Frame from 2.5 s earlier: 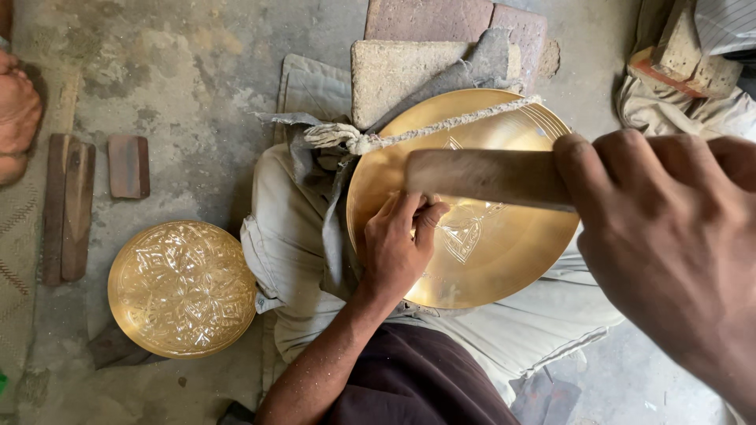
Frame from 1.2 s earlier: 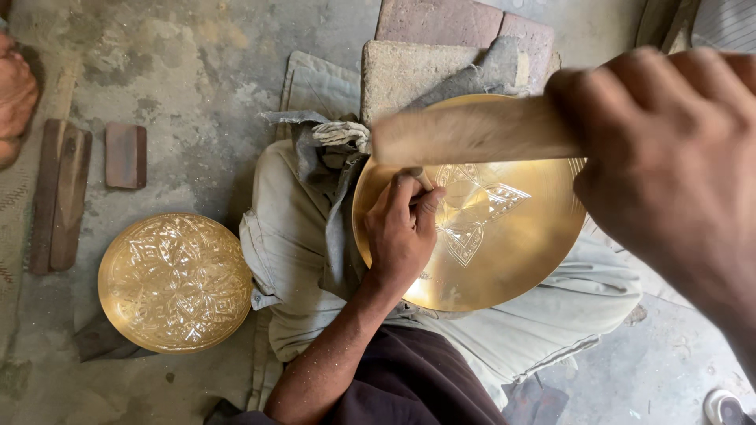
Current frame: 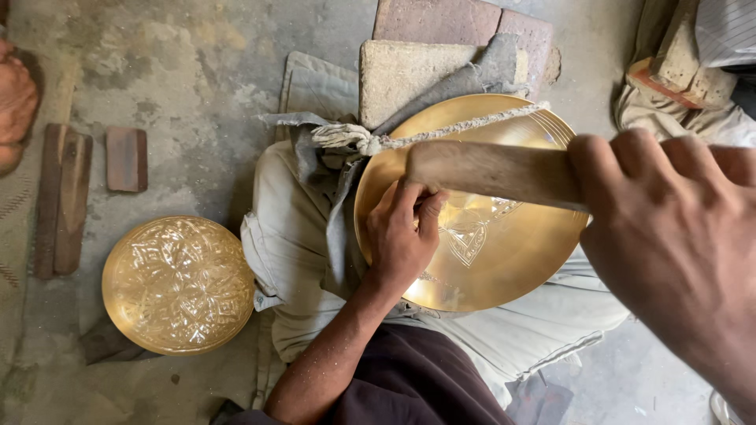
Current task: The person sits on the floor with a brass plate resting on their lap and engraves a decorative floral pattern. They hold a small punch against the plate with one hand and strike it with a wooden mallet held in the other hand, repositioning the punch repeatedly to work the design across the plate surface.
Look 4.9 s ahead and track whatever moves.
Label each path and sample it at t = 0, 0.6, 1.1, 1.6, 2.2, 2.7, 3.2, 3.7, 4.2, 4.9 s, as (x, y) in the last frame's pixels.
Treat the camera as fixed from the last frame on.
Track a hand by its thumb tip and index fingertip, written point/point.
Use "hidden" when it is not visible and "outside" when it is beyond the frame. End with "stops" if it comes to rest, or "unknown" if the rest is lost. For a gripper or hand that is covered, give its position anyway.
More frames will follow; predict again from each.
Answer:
long wooden mallet stick: (585, 178) (546, 230) (551, 235) (573, 176) (558, 123) (558, 146) (510, 162) (523, 157) (473, 148) (482, 148)
small engraving punch: (430, 190) (362, 103) (363, 176) (387, 177) (393, 176) (395, 177) (395, 181) (400, 188) stops
left hand: (444, 193)/(429, 187) (357, 136)/(351, 114) (386, 189)/(369, 179) (404, 184)/(388, 168) (408, 185)/(394, 172) (411, 185)/(398, 183) (409, 185)/(399, 179) (410, 187)/(399, 181) stops
right hand: (606, 201)/(598, 163) (499, 252)/(510, 239) (509, 265)/(541, 235) (594, 200)/(589, 122) (576, 139)/(537, 72) (565, 173)/(538, 109) (523, 166)/(517, 132) (520, 155)/(497, 129) (491, 148)/(489, 126) (495, 149)/(488, 126)

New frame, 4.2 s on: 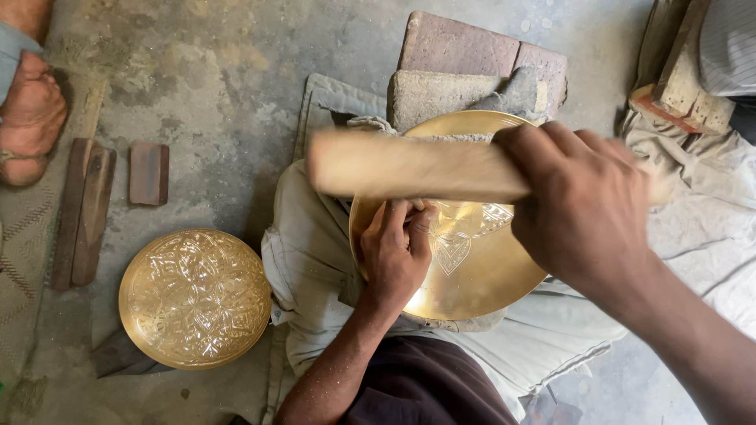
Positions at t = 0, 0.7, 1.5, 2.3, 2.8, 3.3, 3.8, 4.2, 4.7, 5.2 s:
long wooden mallet stick: (496, 171) (505, 172) (486, 148) (528, 184) (557, 208) (590, 267) (642, 225) (606, 244) (580, 265) (616, 256)
small engraving punch: (418, 205) (420, 207) (420, 205) (423, 218) (423, 218) (448, 179) (470, 187) (482, 200) (487, 211) (481, 204)
left hand: (431, 207)/(422, 199) (433, 209)/(424, 202) (434, 213)/(424, 205) (435, 214)/(424, 211) (434, 216)/(424, 210) (454, 198)/(450, 164) (469, 209)/(480, 174) (464, 212)/(489, 190) (467, 216)/(497, 199) (470, 219)/(491, 194)
right hand: (514, 172)/(513, 151) (517, 173)/(511, 151) (512, 180)/(503, 149) (522, 171)/(511, 162) (554, 204)/(541, 172) (552, 292)/(572, 284) (605, 260)/(648, 229) (588, 265)/(622, 231) (583, 283)/(597, 249) (600, 277)/(630, 246)

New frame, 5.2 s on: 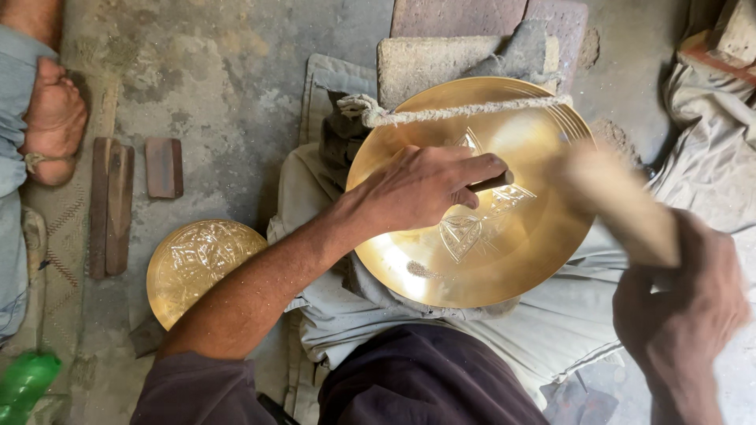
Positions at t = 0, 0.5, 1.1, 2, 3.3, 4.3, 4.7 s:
long wooden mallet stick: (650, 236) (658, 240) (684, 249) (632, 243) (707, 249) (699, 150) (631, 132)
small engraving punch: (490, 183) (494, 184) (497, 192) (495, 189) (485, 181) (441, 161) (432, 166)
left hand: (479, 199)/(500, 171) (480, 198)/(507, 172) (471, 200)/(507, 180) (473, 199)/(505, 178) (477, 204)/(488, 175) (453, 175)/(440, 153) (445, 181)/(432, 161)
right hand: (631, 260)/(666, 224) (623, 262)/(659, 227) (616, 273)/(659, 242) (629, 277)/(651, 233) (648, 264)/(675, 226) (622, 189)/(659, 150) (647, 144)/(651, 84)

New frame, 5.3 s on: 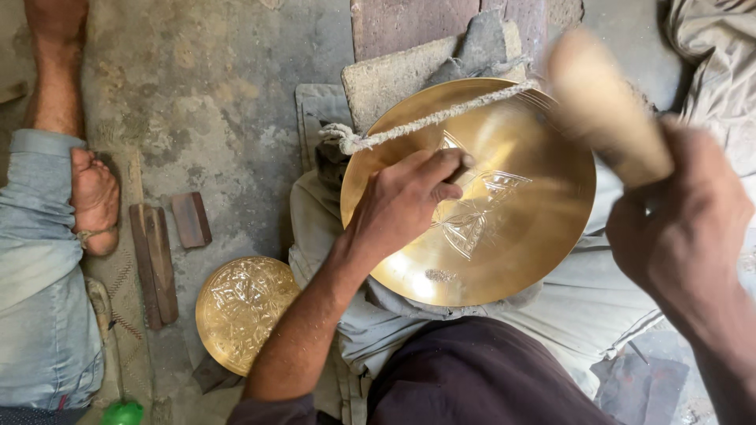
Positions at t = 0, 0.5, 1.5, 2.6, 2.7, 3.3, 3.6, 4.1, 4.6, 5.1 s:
long wooden mallet stick: (638, 148) (606, 227) (642, 247) (519, 102) (494, 95) (541, 65) (571, 76) (568, 93) (573, 108) (547, 131)
small engraving punch: (457, 171) (484, 178) (365, 235) (419, 162) (418, 158) (421, 168) (425, 169) (433, 173) (441, 174) (443, 176)
left hand: (459, 190)/(458, 162) (456, 184)/(484, 167) (381, 243)/(372, 231) (437, 165)/(426, 169) (437, 165)/(426, 164) (441, 170)/(427, 173) (444, 169)/(429, 172) (448, 172)/(433, 176) (454, 174)/(439, 173) (456, 180)/(442, 177)
right hand: (641, 180)/(645, 142) (614, 253)/(638, 212) (589, 260)/(616, 237) (554, 94)/(506, 58) (554, 101)/(505, 50) (581, 83)/(561, 20) (586, 72)/(543, 41) (590, 83)/(543, 54) (598, 104)/(554, 71) (576, 120)/(557, 81)

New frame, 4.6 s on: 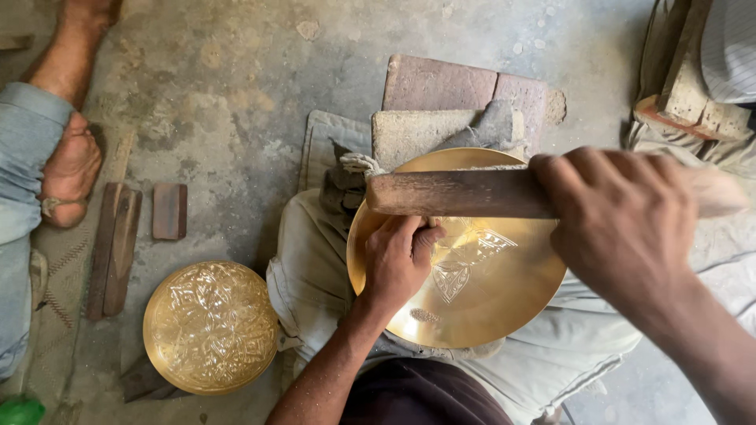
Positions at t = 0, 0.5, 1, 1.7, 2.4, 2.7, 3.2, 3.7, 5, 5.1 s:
long wooden mallet stick: (555, 192) (532, 206) (531, 195) (530, 222) (532, 229) (519, 247) (544, 248) (554, 284) (606, 211) (561, 223)
small engraving punch: (432, 222) (433, 224) (435, 220) (437, 234) (443, 234) (443, 242) (447, 240) (413, 224) (454, 206) (451, 208)
left hand: (444, 224)/(431, 221) (444, 230)/(433, 225) (444, 233)/(437, 218) (446, 241)/(439, 226) (444, 249)/(443, 235) (441, 250)/(446, 230) (442, 253)/(444, 239) (430, 235)/(422, 227) (434, 218)/(457, 197) (439, 217)/(456, 195)
right hand: (575, 194)/(545, 160) (556, 202)/(545, 167) (546, 212)/(551, 179) (548, 228)/(557, 204) (539, 247)/(569, 225) (540, 257)/(561, 233) (539, 270)/(575, 238) (542, 304)/(571, 274) (573, 242)/(599, 204) (584, 242)/(581, 209)

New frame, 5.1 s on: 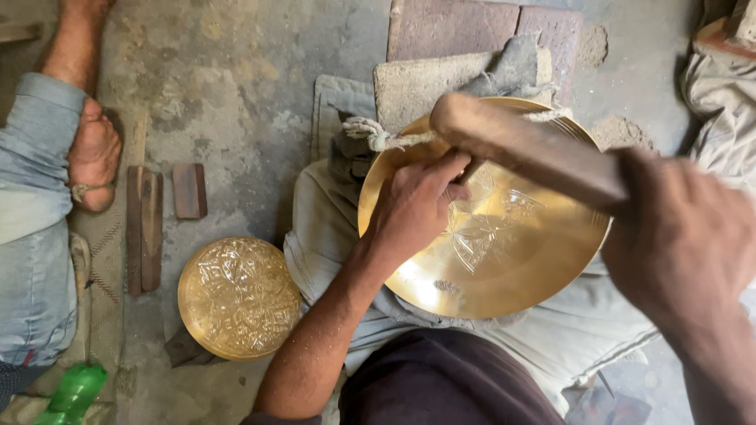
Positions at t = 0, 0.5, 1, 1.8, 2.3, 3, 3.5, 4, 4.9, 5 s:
long wooden mallet stick: (597, 179) (588, 176) (647, 145) (627, 129) (585, 138) (588, 175) (571, 178) (553, 169) (716, 205) (684, 248)
small engraving punch: (469, 170) (461, 172) (455, 175) (443, 182) (440, 188) (438, 204) (439, 207) (429, 217) (326, 230) (299, 233)
left hand: (456, 180)/(474, 155) (456, 191)/(458, 166) (456, 195)/(450, 172) (454, 198)/(442, 190) (455, 203)/(440, 191) (456, 207)/(439, 207) (455, 212)/(441, 214) (454, 223)/(438, 226) (354, 232)/(334, 227) (323, 232)/(303, 226)
right hand: (624, 200)/(621, 162) (612, 194)/(643, 150) (605, 179)/(634, 122) (618, 169)/(619, 125) (610, 169)/(605, 120) (617, 172)/(584, 141) (611, 175)/(597, 142) (584, 162)/(570, 123) (644, 259)/(692, 248) (625, 277)/(658, 276)

